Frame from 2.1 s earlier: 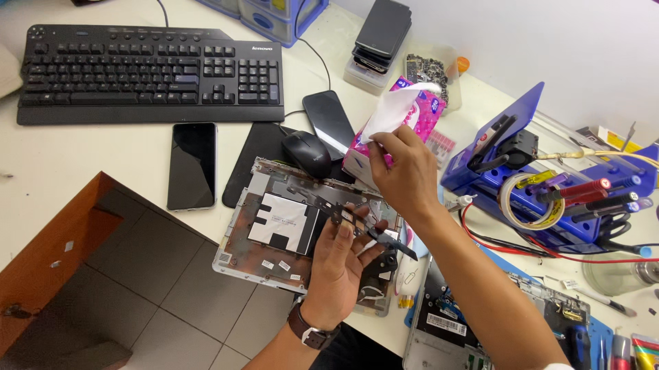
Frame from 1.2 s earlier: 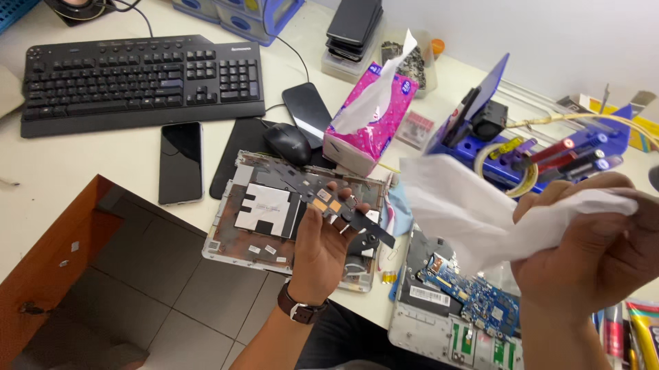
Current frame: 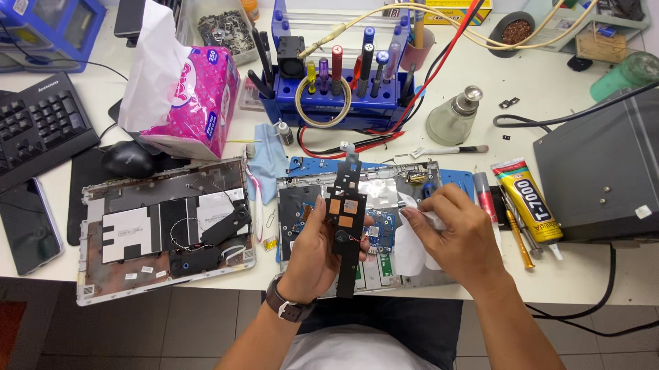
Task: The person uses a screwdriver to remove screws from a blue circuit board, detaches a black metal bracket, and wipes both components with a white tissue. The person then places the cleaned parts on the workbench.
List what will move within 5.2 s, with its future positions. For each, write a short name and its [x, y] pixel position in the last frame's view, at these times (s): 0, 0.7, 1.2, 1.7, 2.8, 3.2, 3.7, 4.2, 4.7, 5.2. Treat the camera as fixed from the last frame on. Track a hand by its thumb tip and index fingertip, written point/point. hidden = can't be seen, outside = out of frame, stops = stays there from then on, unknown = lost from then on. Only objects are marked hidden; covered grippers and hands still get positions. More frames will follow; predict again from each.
white tissue: [411, 243] [379, 222] [363, 218] [365, 226] [383, 250] [370, 242] [370, 246] [400, 255] [394, 244] [385, 237]
black metal bracket with copper pads: [346, 216] [347, 219] [350, 224] [353, 222] [358, 217] [361, 213] [363, 212] [360, 213] [350, 208] [353, 200]
left hand: [319, 200]/[361, 211] [325, 204]/[364, 216] [326, 218]/[346, 233] [332, 206]/[364, 222] [355, 248]/[341, 199] [359, 246]/[344, 200] [360, 244]/[345, 201] [358, 243]/[340, 196] [350, 239]/[330, 191] [353, 233]/[331, 185]
right hand: [408, 209]/[414, 212] [369, 224]/[368, 209] [366, 229]/[358, 214] [375, 229]/[362, 222] [377, 220]/[368, 214] [368, 230]/[363, 217] [369, 228]/[360, 220] [406, 231]/[397, 210] [406, 226]/[380, 210] [384, 216]/[376, 219]

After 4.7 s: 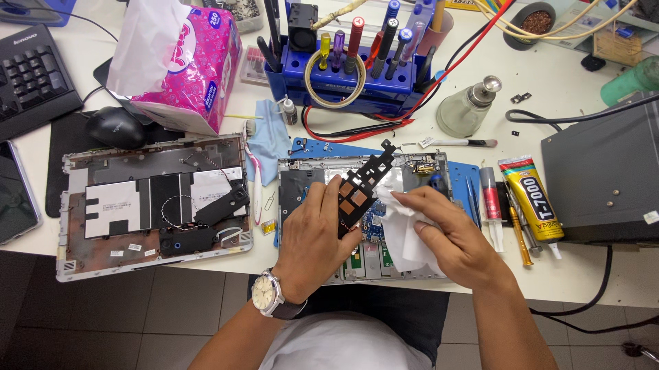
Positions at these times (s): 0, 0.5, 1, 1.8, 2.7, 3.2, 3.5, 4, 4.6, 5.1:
white tissue: [405, 236] [394, 228] [376, 222] [373, 214] [381, 186] [362, 203] [370, 199] [369, 208] [372, 200] [418, 193]
black metal bracket with copper pads: [357, 195] [362, 189] [374, 178] [379, 178] [359, 202] [363, 193] [359, 196] [362, 195] [355, 200] [324, 192]
left hand: [356, 228]/[338, 176] [358, 222]/[339, 171] [364, 224]/[350, 175] [365, 228]/[353, 181] [361, 229]/[342, 180] [357, 235]/[342, 184] [361, 236]/[345, 186] [358, 237]/[344, 184] [353, 233]/[340, 180] [330, 212]/[308, 167]
right hand: [418, 219]/[393, 200] [394, 206]/[386, 209] [365, 201]/[370, 197] [374, 196]/[380, 197] [382, 194]/[384, 191] [363, 216]/[364, 217] [366, 215]/[367, 221] [368, 227]/[372, 227] [368, 216]/[369, 218] [428, 184]/[438, 181]

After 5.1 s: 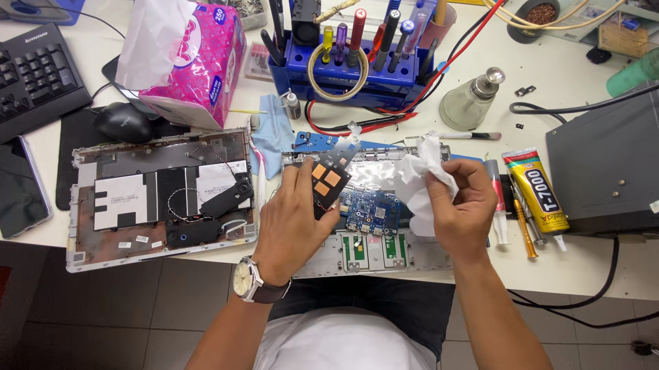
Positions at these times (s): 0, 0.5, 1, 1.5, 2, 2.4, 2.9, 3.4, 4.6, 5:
white tissue: [420, 185] [430, 201] [403, 204] [398, 208] [416, 205] [430, 198] [413, 215] [422, 210] [407, 189] [403, 187]
black metal bracket with copper pads: [326, 182] [330, 178] [325, 177] [307, 173] [299, 176] [288, 178] [300, 172] stops
blue circuit board: [369, 210] [369, 210] [369, 210] [358, 204] [371, 194] [389, 183] [368, 207] [385, 211] [376, 198] [374, 200]
left hand: [333, 205]/[311, 160] [331, 203]/[310, 159] [329, 199]/[307, 156] [313, 196]/[287, 155] [309, 198]/[281, 161] [310, 192]/[271, 171] [352, 215]/[316, 156] [373, 244]/[375, 188] [379, 227]/[361, 183] [380, 228]/[361, 185]
right hand: [431, 177]/[441, 173] [428, 201]/[440, 169] [414, 201]/[398, 193] [379, 240]/[378, 182] [391, 246]/[395, 184] [402, 234]/[415, 169] [394, 245]/[392, 184] [404, 255]/[396, 187] [400, 198]/[397, 193] [398, 199]/[394, 195]

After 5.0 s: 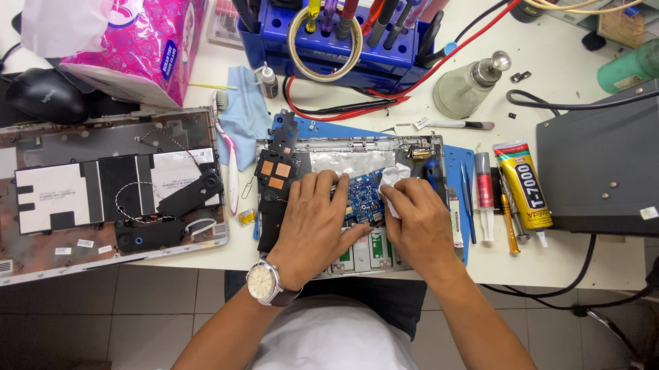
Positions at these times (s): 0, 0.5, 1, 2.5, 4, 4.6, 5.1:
white tissue: [392, 183] [388, 182] [383, 182] [434, 197] [394, 198] [389, 194] [390, 193]
right hand: [386, 196]/[382, 191] [388, 196]/[380, 193] [393, 202]/[378, 202] [427, 192]/[437, 167] [396, 204]/[388, 197] [394, 203]/[385, 201] [392, 199]/[383, 200]

